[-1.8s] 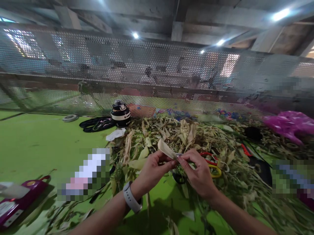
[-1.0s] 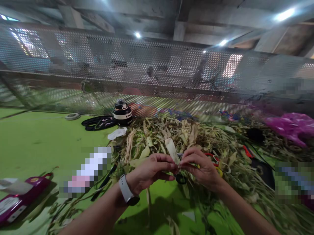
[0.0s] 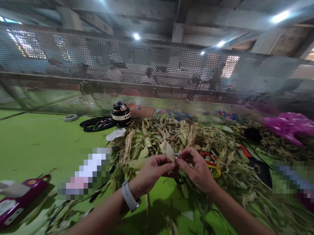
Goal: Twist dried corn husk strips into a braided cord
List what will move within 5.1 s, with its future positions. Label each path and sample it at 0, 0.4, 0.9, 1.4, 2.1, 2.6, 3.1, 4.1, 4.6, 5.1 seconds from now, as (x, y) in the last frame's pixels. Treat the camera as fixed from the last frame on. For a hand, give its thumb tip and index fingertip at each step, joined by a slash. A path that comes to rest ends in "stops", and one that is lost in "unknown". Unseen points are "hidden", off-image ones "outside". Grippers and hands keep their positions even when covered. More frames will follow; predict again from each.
pale corn husk strip: (169, 152) (171, 149) (172, 152) (173, 152) (172, 150) (173, 152) (175, 153) (175, 155) (174, 154) (175, 157)
left hand: (178, 165)/(178, 168) (174, 162)/(174, 163) (173, 163)/(172, 164) (173, 164)/(174, 164) (175, 160)/(175, 160) (174, 163)/(173, 161) (178, 165)/(179, 168) (178, 164)/(177, 166) (176, 161)/(175, 164) (175, 162)/(174, 165)
right hand: (179, 160)/(180, 158) (181, 162)/(177, 161) (180, 164)/(176, 164) (182, 162)/(181, 164) (181, 161)/(178, 160) (183, 164)/(179, 163) (181, 161)/(183, 164) (181, 162)/(179, 162) stops

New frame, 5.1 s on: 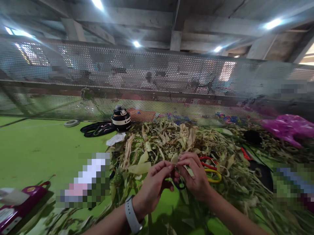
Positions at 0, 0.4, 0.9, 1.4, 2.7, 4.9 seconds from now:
pale corn husk strip: (175, 161) (175, 161) (173, 161) (174, 164) (174, 165) (184, 182)
left hand: (174, 166)/(173, 169) (177, 166)/(177, 171) (173, 164)/(172, 165) (173, 166)/(174, 169) (172, 166)/(172, 170) (181, 190)/(181, 189)
right hand: (181, 166)/(178, 166) (180, 163)/(180, 159) (178, 164)/(178, 163) (179, 166)/(179, 168) (179, 169)/(175, 167) (183, 175)/(182, 177)

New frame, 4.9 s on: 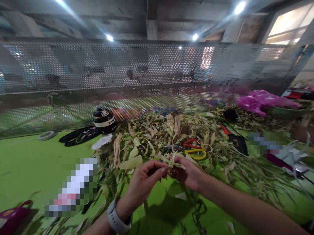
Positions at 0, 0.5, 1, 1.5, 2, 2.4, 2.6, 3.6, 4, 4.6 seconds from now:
left hand: (167, 170)/(168, 170) (167, 162)/(167, 163) (172, 168)/(173, 169) (172, 169)/(171, 165) (169, 168)/(172, 165) (171, 168)/(172, 164) (172, 168)/(175, 162) (168, 162)/(169, 161) (172, 167)/(173, 165) (166, 162)/(164, 155)
right hand: (170, 158)/(170, 160) (170, 158)/(172, 158) (173, 160)/(175, 162) (169, 166)/(172, 168) (169, 163)/(173, 165) (168, 165)/(167, 165) (169, 163)/(168, 164) (170, 164)/(166, 162) (171, 165)/(171, 161) (173, 166)/(168, 166)

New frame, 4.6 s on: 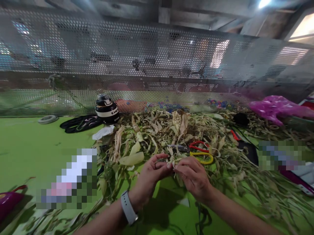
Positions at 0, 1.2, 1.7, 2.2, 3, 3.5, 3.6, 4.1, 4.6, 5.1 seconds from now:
left hand: (172, 165)/(169, 157) (173, 164)/(171, 167) (174, 166)/(170, 166) (176, 168)/(174, 168) (174, 166)/(171, 173) (174, 169)/(172, 174) (175, 168)/(172, 173) (176, 170)/(173, 178) (175, 172)/(171, 174) (176, 170)/(173, 175)
right hand: (178, 170)/(174, 170) (178, 171)/(173, 168) (178, 170)/(174, 169) (178, 170)/(172, 170) (179, 172)/(174, 171) (180, 172)/(179, 166) (180, 171)/(179, 165) (180, 168)/(179, 168) stops

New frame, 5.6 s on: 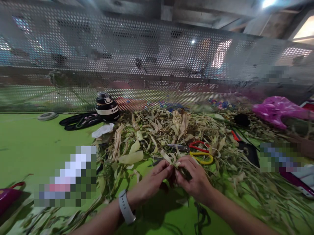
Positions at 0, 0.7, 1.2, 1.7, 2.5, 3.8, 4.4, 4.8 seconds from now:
pale corn husk strip: (172, 163) (170, 162) (170, 163) (171, 162) (171, 162) (171, 168) stops
right hand: (179, 172)/(176, 170) (178, 172)/(174, 171) (177, 171)/(172, 168) (179, 174)/(171, 168) (177, 172)/(169, 164) (176, 172)/(171, 168) stops

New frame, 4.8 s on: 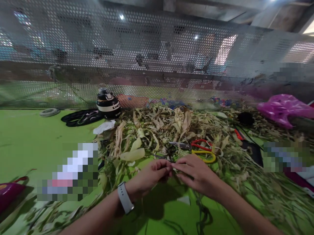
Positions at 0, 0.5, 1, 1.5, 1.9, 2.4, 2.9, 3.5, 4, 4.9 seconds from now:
pale corn husk strip: (174, 167) (176, 169) (176, 173) (176, 172) (174, 171) (174, 175) (174, 169) (174, 169) (173, 171) (175, 155)
left hand: (177, 169)/(174, 174) (177, 172)/(175, 181) (176, 177)/(172, 183) (172, 174)/(171, 179) (174, 174)/(171, 177) (174, 179)/(171, 182) (170, 173)/(172, 177) (172, 174)/(173, 179) (172, 178)/(175, 180) (167, 164)/(165, 168)
right hand: (179, 174)/(171, 166) (178, 174)/(174, 167) (179, 178)/(174, 172) (177, 180)/(171, 169) (180, 174)/(173, 169) (178, 177)/(172, 174) (178, 173)/(172, 165) (176, 172)/(175, 169) (176, 173)/(174, 170) (193, 152)/(191, 156)

